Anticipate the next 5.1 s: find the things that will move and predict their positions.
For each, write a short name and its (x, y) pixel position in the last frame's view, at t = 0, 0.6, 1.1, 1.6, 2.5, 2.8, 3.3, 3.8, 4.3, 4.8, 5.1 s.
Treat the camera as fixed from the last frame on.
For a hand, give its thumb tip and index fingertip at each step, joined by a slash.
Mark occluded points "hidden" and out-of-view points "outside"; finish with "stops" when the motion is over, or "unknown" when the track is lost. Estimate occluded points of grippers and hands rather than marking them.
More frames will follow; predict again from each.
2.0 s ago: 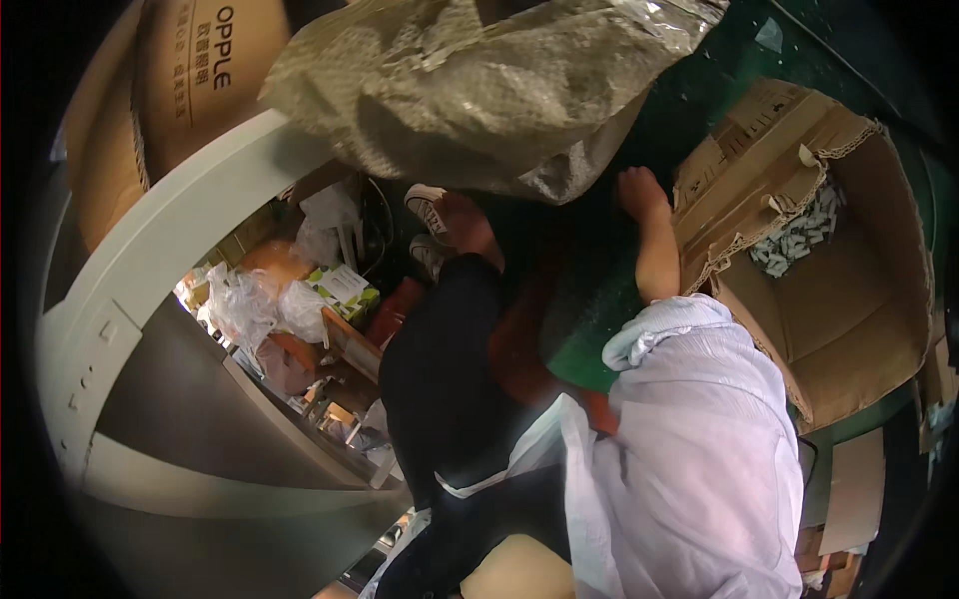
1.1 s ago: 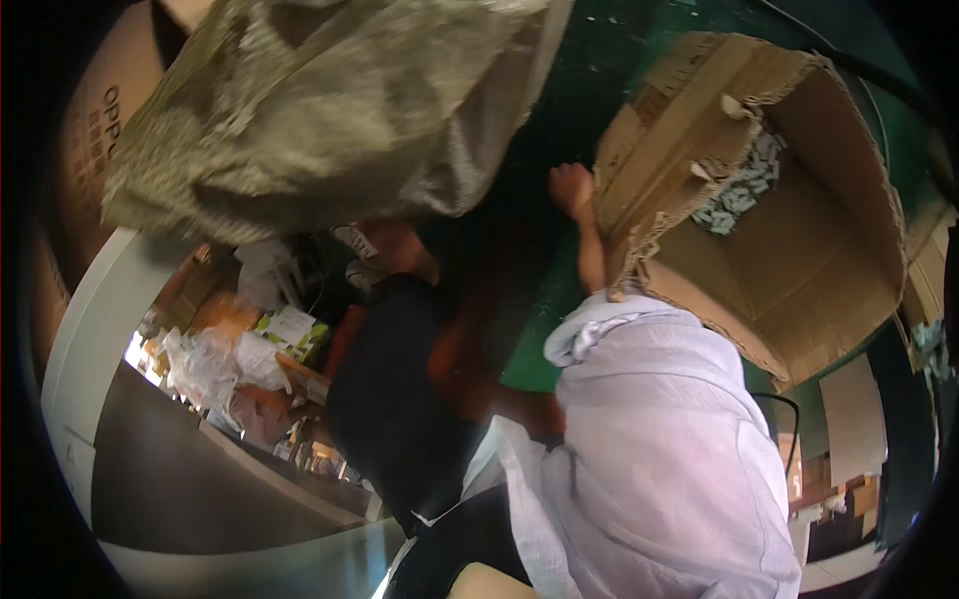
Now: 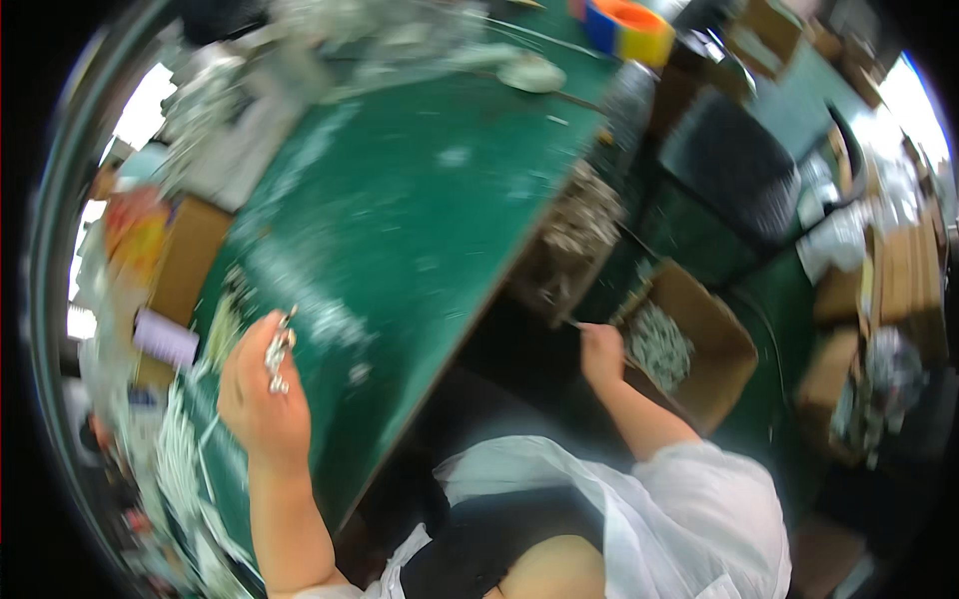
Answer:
bunch of white plastic tubes: (277, 359) (224, 464) (240, 474) (258, 477) (256, 483) (258, 489) (259, 488) (262, 486) (198, 497) (251, 484) (251, 483)
thin yellow wire with black tip: (574, 323) (204, 430) (224, 436) (238, 460) (232, 468) (211, 454) (232, 448) (232, 445) (231, 442) (232, 472) (235, 475)
left hand: (276, 341)/(266, 321) (230, 464)/(226, 451) (242, 469)/(233, 459) (262, 481)/(243, 462) (263, 492)/(240, 467) (266, 494)/(263, 479) (265, 488)/(248, 471) (268, 491)/(245, 471) (202, 483)/(195, 472) (260, 488)/(229, 458) (261, 483)/(230, 461)
right hand: (590, 333)/(585, 331) (217, 428)/(195, 412) (231, 447)/(221, 441) (244, 464)/(222, 461) (239, 472)/(219, 461) (215, 444)/(197, 444) (250, 466)/(218, 467) (259, 479)/(232, 477) (247, 450)/(220, 451) (247, 462)/(218, 468) (249, 468)/(224, 468)

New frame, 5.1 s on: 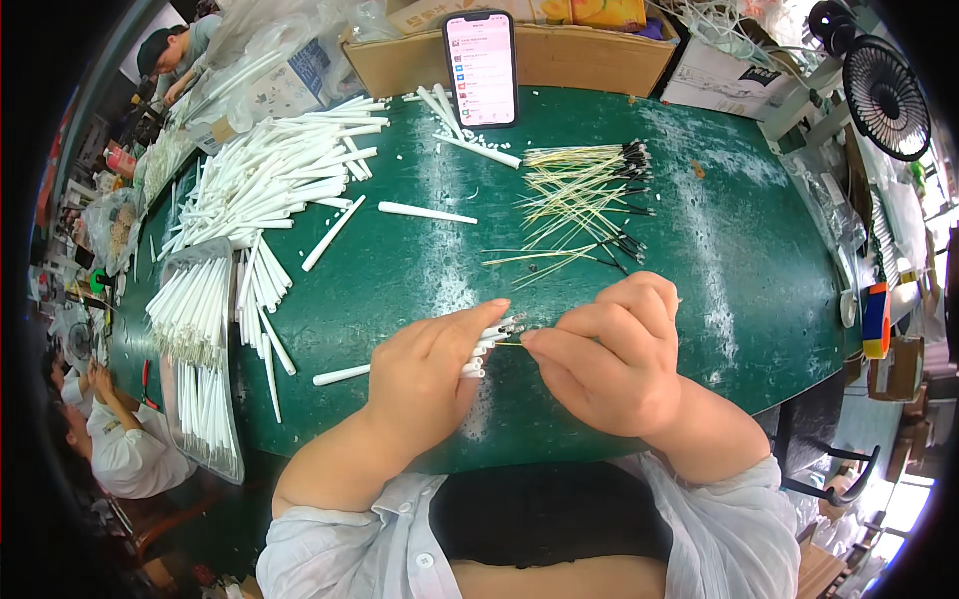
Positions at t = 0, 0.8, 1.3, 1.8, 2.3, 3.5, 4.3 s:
bunch of white plastic tubes: (484, 346) (484, 345) (490, 346) (496, 350) (460, 307) (487, 343) (487, 339)
thin yellow wire with black tip: hidden hidden (561, 264) (561, 264) (538, 275) (596, 326) (596, 340)
left hand: (479, 347)/(498, 308) (457, 358)/(501, 302) (467, 361)/(505, 305) (466, 359)/(507, 308) (452, 312)/(467, 271) (466, 358)/(502, 297) (459, 355)/(496, 291)
right hand: (553, 353)/(540, 335) (531, 368)/(528, 327) (553, 349)/(547, 327) (553, 357)/(534, 343) (543, 278)/(541, 268) (559, 378)/(531, 338) (556, 378)/(527, 347)

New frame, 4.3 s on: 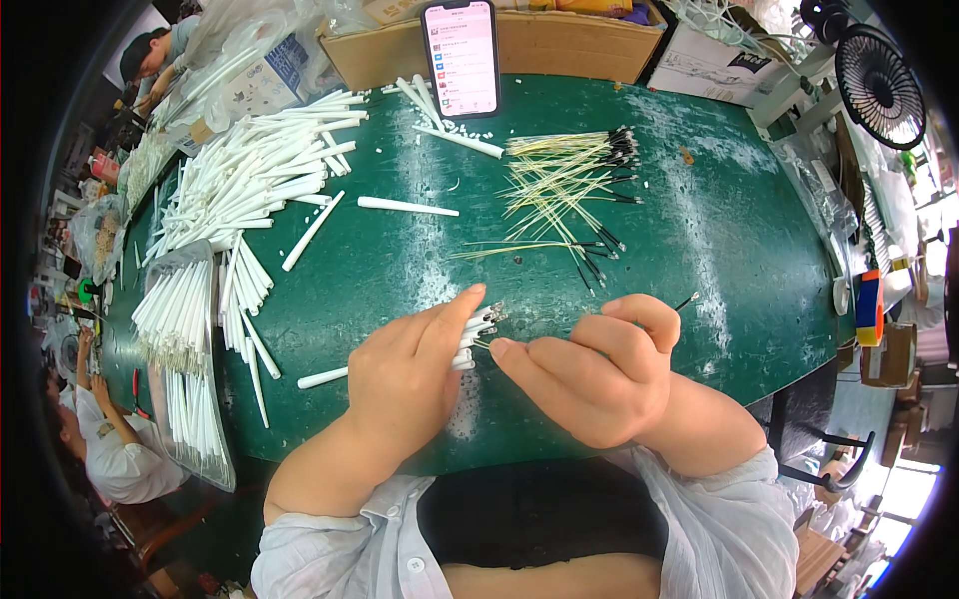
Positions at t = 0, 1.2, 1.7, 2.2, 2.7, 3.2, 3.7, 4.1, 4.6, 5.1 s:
bunch of white plastic tubes: (472, 335) (482, 343) (467, 366) (489, 395) (477, 378) (489, 377) (465, 339) (469, 340) stops
thin yellow wire with black tip: (584, 335) (593, 323) (544, 279) (554, 325) (533, 277) (563, 313) (522, 340) (579, 326) (584, 326) (557, 336)
left hand: (444, 353)/(479, 286) (447, 354)/(486, 302) (481, 361)/(493, 330) (512, 407)/(520, 381) (498, 387)/(505, 367) (505, 378)/(515, 353) (472, 335)/(484, 303) (470, 343)/(487, 305) (466, 339)/(483, 307) (454, 346)/(474, 309)
right hand: (544, 375)/(513, 345) (552, 367)/(527, 342) (533, 299)/(536, 280) (570, 275)/(543, 275) (592, 234)/(561, 228) (580, 288)/(560, 277) (519, 345)/(511, 331) (526, 357)/(518, 332) (526, 369)/(516, 336) (519, 357)/(491, 343)

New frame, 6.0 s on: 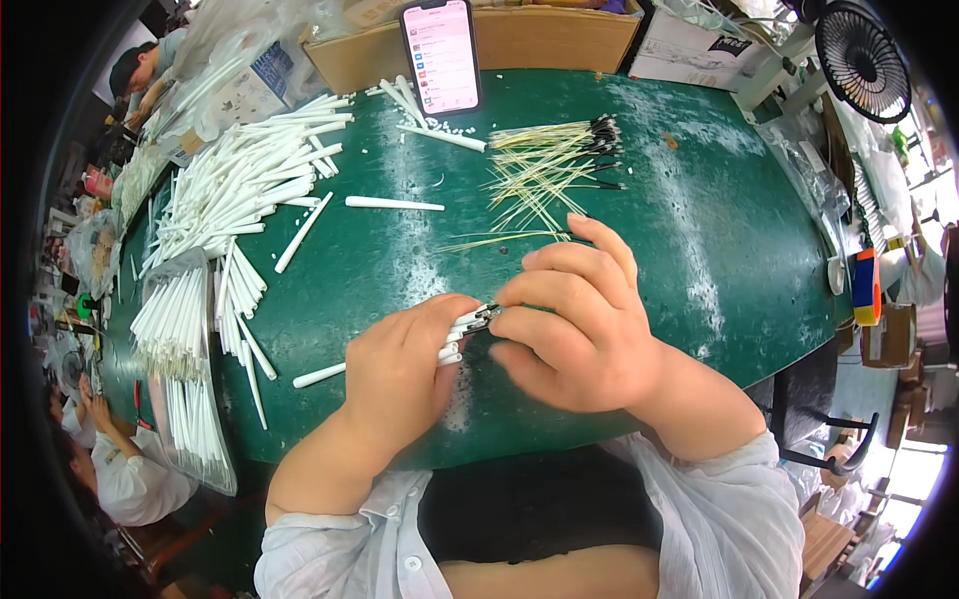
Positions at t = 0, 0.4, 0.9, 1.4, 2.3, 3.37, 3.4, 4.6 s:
bunch of white plastic tubes: (460, 332) (465, 342) (472, 337) (417, 298) (405, 297) (456, 329) stops
thin yellow wire with black tip: (518, 237) (518, 237) (518, 237) (503, 241) (539, 306) (552, 328) (552, 327) (570, 330)
left hand: (446, 346)/(470, 304) (457, 354)/(477, 309) (446, 348)/(472, 308) (431, 297)/(428, 271) (419, 293)/(414, 267) (449, 320)/(463, 292) (449, 321)/(463, 292) (436, 341)/(460, 288)
right hand: (514, 347)/(504, 320) (514, 335)/(505, 314) (521, 351)/(512, 332) (497, 250)/(498, 236) (562, 292)/(561, 275) (517, 367)/(488, 335) (517, 366)/(489, 334) (519, 362)/(498, 353)

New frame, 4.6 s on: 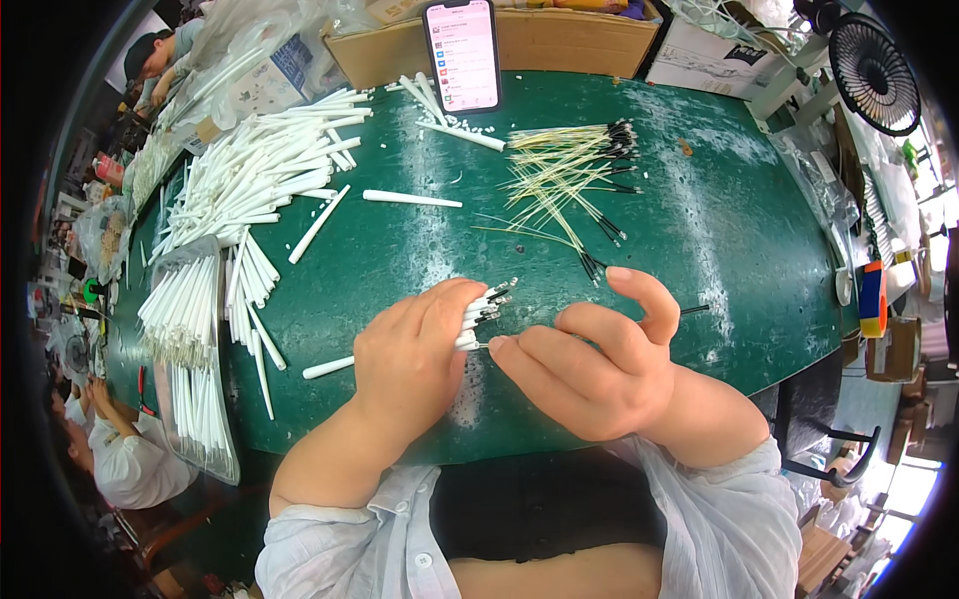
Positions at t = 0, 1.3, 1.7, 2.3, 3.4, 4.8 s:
bunch of white plastic tubes: (474, 319) (473, 310) (476, 307) (438, 275) (475, 320) (480, 315)
thin yellow wire with black tip: (587, 328) (489, 335) (485, 336) hidden hidden hidden
thin yellow wire with black tip: (539, 234) (539, 234) (539, 234) (514, 254) (511, 334) (500, 337)
left hand: (449, 337)/(478, 284) (439, 320)/(465, 279) (449, 317)/(464, 278) (420, 282)/(431, 251) (447, 320)/(471, 286) (452, 323)/(466, 282)
right hand: (533, 359)/(514, 349) (524, 346)/(517, 321) (529, 357)/(510, 330) (515, 254)/(522, 241) (541, 339)/(517, 319) (527, 337)/(530, 328)

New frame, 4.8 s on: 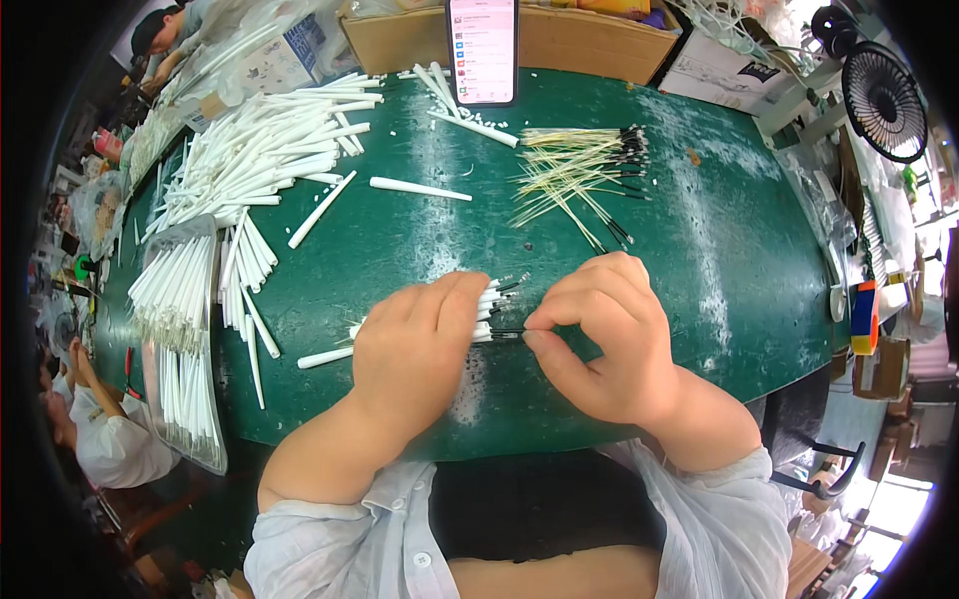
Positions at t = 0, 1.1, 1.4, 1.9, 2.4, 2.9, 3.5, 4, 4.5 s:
bunch of white plastic tubes: (485, 310) (448, 285) (463, 297) (483, 327) (492, 329) (491, 356) (495, 389) stops
thin yellow wire with black tip: (574, 219) (579, 287) (531, 322) (591, 327) (606, 336) (531, 269) (535, 290) (545, 354) (527, 349)
left hand: (456, 317)/(474, 276) (424, 291)/(448, 255) (439, 294)/(460, 260) (462, 316)/(482, 277) (469, 334)/(489, 290) (511, 378)/(514, 356) (516, 412)/(520, 397) (520, 426)/(521, 407) (517, 420)/(522, 403)
right hand: (535, 335)/(541, 326) (581, 291)/(588, 277) (537, 322)/(542, 314) (562, 371)/(536, 334) (529, 366)/(546, 328) (596, 300)/(590, 265) (598, 302)/(610, 271) (533, 384)/(508, 282) (533, 342)/(532, 336)

